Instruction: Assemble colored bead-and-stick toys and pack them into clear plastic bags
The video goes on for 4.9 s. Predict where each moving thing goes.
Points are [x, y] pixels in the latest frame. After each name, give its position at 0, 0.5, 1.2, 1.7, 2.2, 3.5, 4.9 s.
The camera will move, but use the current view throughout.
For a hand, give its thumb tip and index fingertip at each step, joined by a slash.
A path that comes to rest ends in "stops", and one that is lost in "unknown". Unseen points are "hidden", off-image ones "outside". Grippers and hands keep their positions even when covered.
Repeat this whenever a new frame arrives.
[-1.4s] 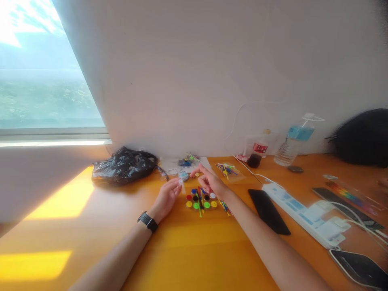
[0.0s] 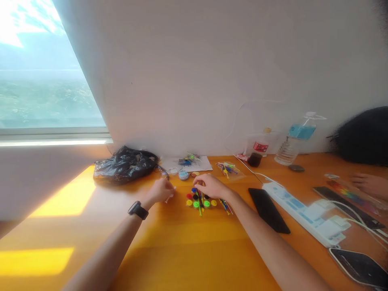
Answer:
white bead-and-stick toy: [170, 196] [158, 207] stops
blue bead: [194, 191] [194, 191] hidden hidden [188, 184] [185, 174] [183, 168]
blue stick: hidden hidden hidden hidden [197, 186] [182, 174] [183, 169]
left hand: [175, 191]/[172, 197] [159, 202]/[163, 193] [197, 200]/[199, 200] [191, 192]/[194, 192] [191, 188]/[191, 184] [191, 177]/[191, 174] [182, 171]/[182, 166]
right hand: [196, 186]/[194, 187] [195, 189]/[194, 190] [205, 195]/[203, 199] [203, 195]/[201, 196] [201, 190]/[200, 191] [189, 175]/[191, 175] [197, 162]/[190, 161]

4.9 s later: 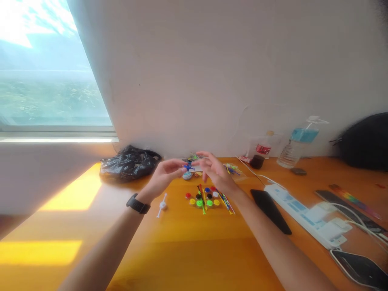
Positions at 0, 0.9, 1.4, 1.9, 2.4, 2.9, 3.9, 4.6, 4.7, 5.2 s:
blue bead: [188, 167] [190, 175] [172, 206] [171, 211] stops
blue stick: [190, 167] [189, 176] [169, 210] [169, 216] stops
red bead: [188, 196] [188, 196] [187, 195] [186, 195] [185, 195] [186, 189] [188, 177] stops
red stick: [201, 193] [201, 193] [201, 193] [201, 194] [201, 194] [201, 194] [189, 171] [186, 174] stops
left hand: [187, 170]/[187, 166] [188, 179]/[190, 177] [180, 177]/[181, 180] [179, 187]/[189, 189] [184, 201]/[189, 202] [186, 195]/[187, 193] [192, 182]/[193, 179] [192, 176]/[194, 174] stops
right hand: [202, 161]/[195, 161] [189, 176]/[187, 174] [178, 205]/[168, 209] [185, 197]/[180, 201] [205, 192]/[203, 194] [203, 188]/[202, 191] [193, 175]/[195, 176] [193, 175]/[189, 178] stops

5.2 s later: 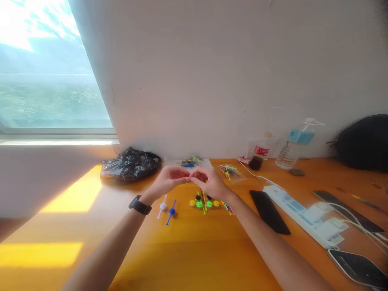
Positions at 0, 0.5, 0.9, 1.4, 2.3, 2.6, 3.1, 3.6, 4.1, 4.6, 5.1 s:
red bead: [187, 175] [184, 176] [179, 179] [171, 199] hidden hidden [172, 202] stops
red stick: [187, 175] [183, 176] [181, 181] [175, 194] hidden hidden [174, 199] stops
yellow bead: [192, 203] [192, 203] [192, 203] [192, 203] [192, 204] [192, 203] [192, 185] [192, 178] [191, 174] stops
yellow stick: [204, 199] [204, 199] [204, 199] [204, 199] [199, 194] [196, 186] [191, 174] [191, 172] [188, 173] stops
left hand: [193, 179]/[191, 177] [189, 181]/[189, 177] [180, 182]/[178, 183] [171, 197]/[175, 197] [189, 209]/[191, 207] [188, 207]/[193, 206] [195, 188]/[196, 183] [198, 181]/[198, 178] [194, 178]/[195, 174] stops
right hand: [191, 178]/[191, 180] [192, 177]/[192, 179] [197, 184]/[196, 186] [206, 198]/[204, 199] [202, 190]/[202, 190] [199, 184]/[199, 185] [196, 174]/[194, 173] stops

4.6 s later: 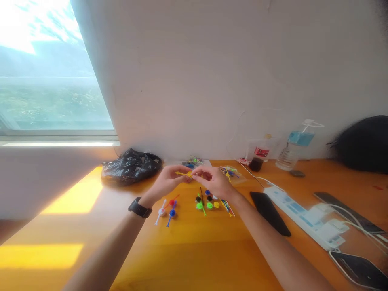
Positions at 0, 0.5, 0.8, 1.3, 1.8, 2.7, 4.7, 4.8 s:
yellow bead: [189, 175] [189, 175] [189, 174] [188, 175] [186, 177] [198, 225] [186, 236] [186, 236]
yellow stick: [185, 174] [185, 173] [185, 174] [184, 175] [182, 178] [195, 229] [187, 236] [187, 236]
green bead: [199, 206] [199, 206] [199, 206] [199, 206] [199, 206] hidden [194, 199] [194, 200]
left hand: [191, 179]/[193, 174] [193, 178]/[193, 173] [193, 177]/[192, 174] [193, 178]/[190, 175] [192, 179]/[185, 180] [196, 201]/[203, 207] [195, 203]/[197, 201] [194, 203]/[196, 202]
right hand: [194, 176]/[192, 177] [194, 174]/[193, 176] [193, 174]/[193, 176] [193, 176]/[194, 180] [191, 178]/[192, 184] [204, 221]/[202, 222] [205, 208]/[203, 204] [204, 205]/[203, 202]

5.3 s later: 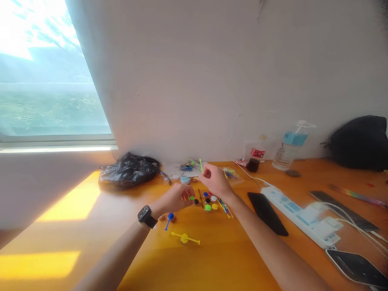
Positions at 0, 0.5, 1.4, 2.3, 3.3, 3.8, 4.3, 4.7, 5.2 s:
green bead: [192, 198] [189, 180] [187, 176] [186, 174] [184, 176] [185, 176] [185, 172] stops
green stick: [201, 167] [196, 162] [183, 172] [183, 174] [181, 176] [181, 176] [183, 170] [182, 172] [181, 173]
left hand: [192, 202]/[193, 199] [193, 183]/[193, 180] [191, 176]/[193, 174] [189, 177]/[188, 173] [188, 180]/[187, 175] [188, 178]/[185, 176] [190, 175]/[190, 173] [190, 176]/[187, 170] [189, 177]/[185, 172]
right hand: [201, 176]/[206, 178] [196, 171]/[196, 166] [192, 175]/[189, 177] [191, 176]/[188, 178] [190, 180]/[189, 180] [190, 179]/[189, 175] stops

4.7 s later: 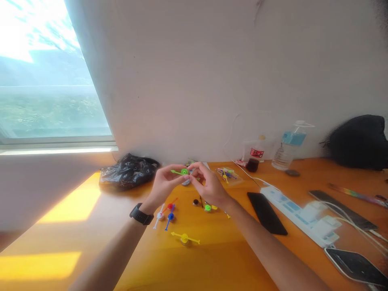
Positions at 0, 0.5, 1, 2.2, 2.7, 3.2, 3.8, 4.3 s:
green bead: [184, 172] [184, 173] [188, 175] [185, 223] stops
green stick: [181, 172] [180, 173] [186, 176] [185, 223] stops
black bead: [196, 202] [196, 202] [196, 202] [195, 203] [192, 205] [189, 195] [187, 186] [188, 184]
black stick: [201, 202] [201, 202] [201, 202] [200, 195] [195, 195] [193, 191] [190, 186] hidden
left hand: [189, 177]/[187, 170] [188, 177]/[185, 173] [188, 177]/[189, 177] [194, 210]/[200, 210] [190, 210]/[195, 209] [198, 197]/[196, 199] [194, 187]/[194, 187] [193, 185]/[190, 187]
right hand: [189, 176]/[189, 172] [190, 177]/[188, 173] [191, 177]/[187, 174] [202, 199]/[203, 201] [200, 201]/[201, 203] unknown

